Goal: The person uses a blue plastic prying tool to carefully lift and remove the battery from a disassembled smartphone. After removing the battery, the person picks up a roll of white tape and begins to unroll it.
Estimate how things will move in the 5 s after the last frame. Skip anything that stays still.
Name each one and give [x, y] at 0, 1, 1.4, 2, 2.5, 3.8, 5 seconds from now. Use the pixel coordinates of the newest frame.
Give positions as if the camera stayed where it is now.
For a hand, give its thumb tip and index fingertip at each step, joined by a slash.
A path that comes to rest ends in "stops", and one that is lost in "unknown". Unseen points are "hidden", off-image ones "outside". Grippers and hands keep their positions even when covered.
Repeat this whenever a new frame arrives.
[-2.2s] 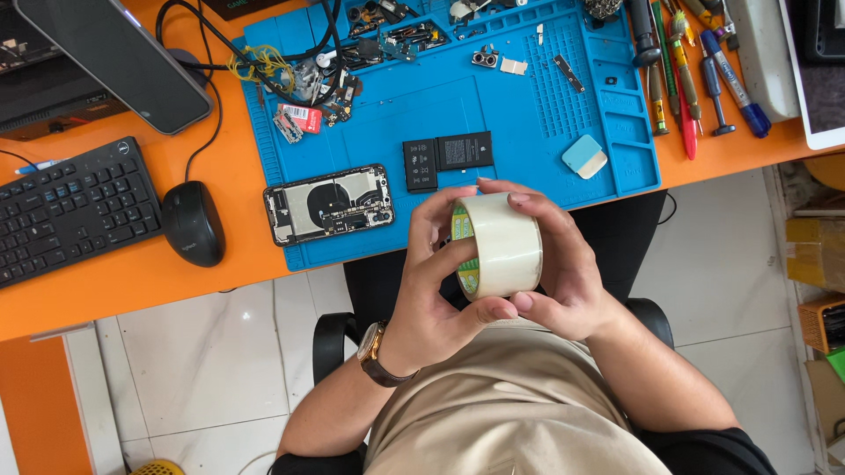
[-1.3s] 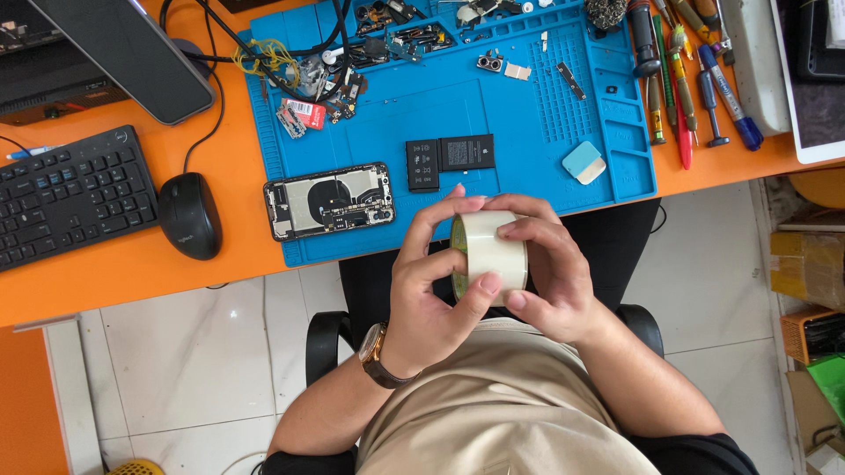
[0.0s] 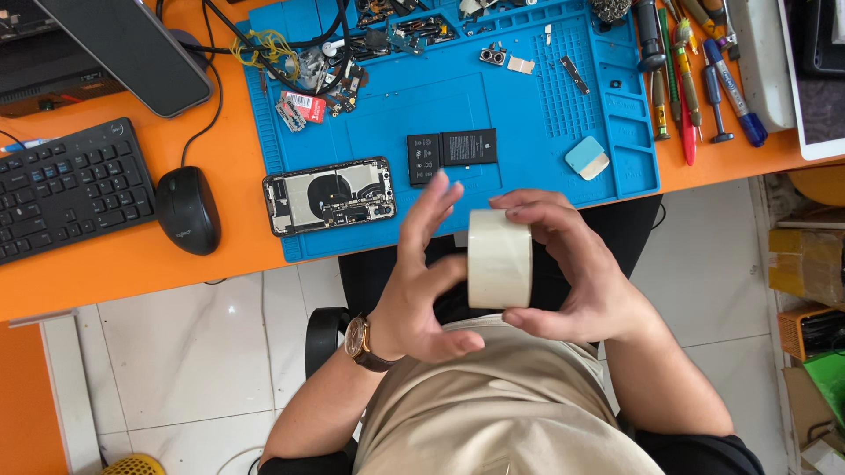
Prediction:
roll of white tape: [499, 259] [484, 299] [494, 269] [487, 265] [466, 259] [446, 239] [504, 264]
left hand: [493, 355]/[489, 274] [498, 389]/[499, 331] [477, 354]/[477, 198] [523, 341]/[471, 226] [511, 324]/[441, 228] [488, 268]/[429, 225] [510, 336]/[495, 305]
right hand: [506, 324]/[514, 221] [533, 366]/[472, 248] [502, 312]/[502, 295] [521, 304]/[532, 293] [512, 319]/[508, 301] [477, 306]/[483, 265] [543, 287]/[546, 247]

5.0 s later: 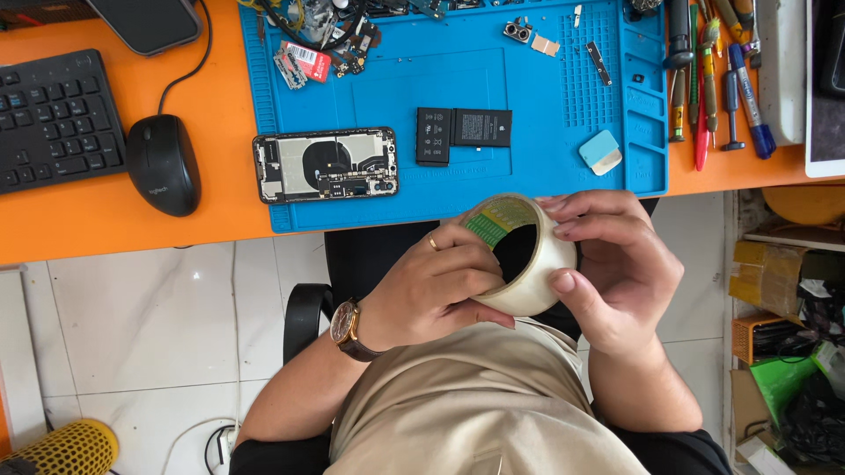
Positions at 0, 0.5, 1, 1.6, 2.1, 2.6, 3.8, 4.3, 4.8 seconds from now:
roll of white tape: [516, 253] [488, 272] [472, 231] [456, 238] [449, 238] [467, 242] [483, 265] [477, 258] [482, 257]
left hand: [513, 328]/[501, 295] [472, 352]/[484, 301] [442, 210]/[464, 196] [434, 211]/[463, 192] [427, 214]/[457, 198] [459, 215]/[487, 199] [477, 241]/[486, 243] [490, 229]/[487, 224] [467, 231]/[496, 222]
right hand: [560, 282]/[563, 240] [528, 304]/[511, 262] [497, 273]/[541, 210] [499, 247]/[500, 230] [494, 245]/[496, 237] [514, 248]/[519, 242] [544, 262]/[552, 261] [521, 258]/[537, 261] [538, 255]/[529, 265]

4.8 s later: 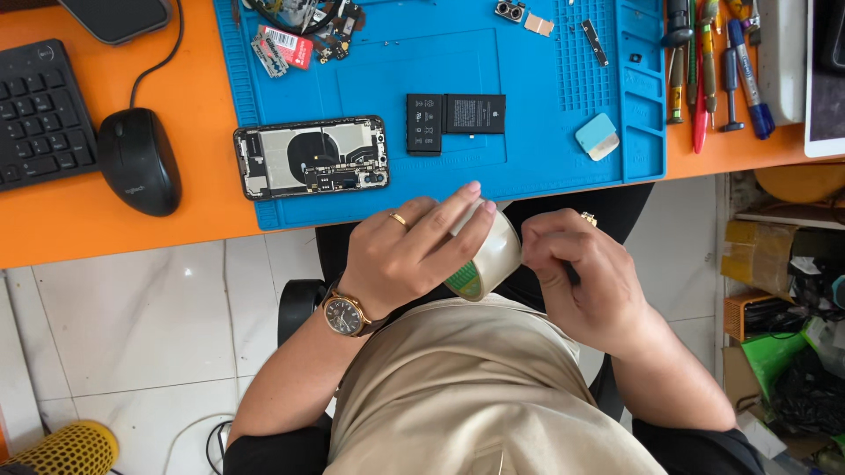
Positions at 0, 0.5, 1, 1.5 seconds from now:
left hand: [465, 227]/[495, 217] [481, 219]/[492, 218] [449, 194]/[473, 199] [447, 236]/[483, 211]
right hand: [538, 249]/[529, 260] [543, 244]/[537, 250] [546, 268]/[550, 267] [517, 259]/[521, 259]

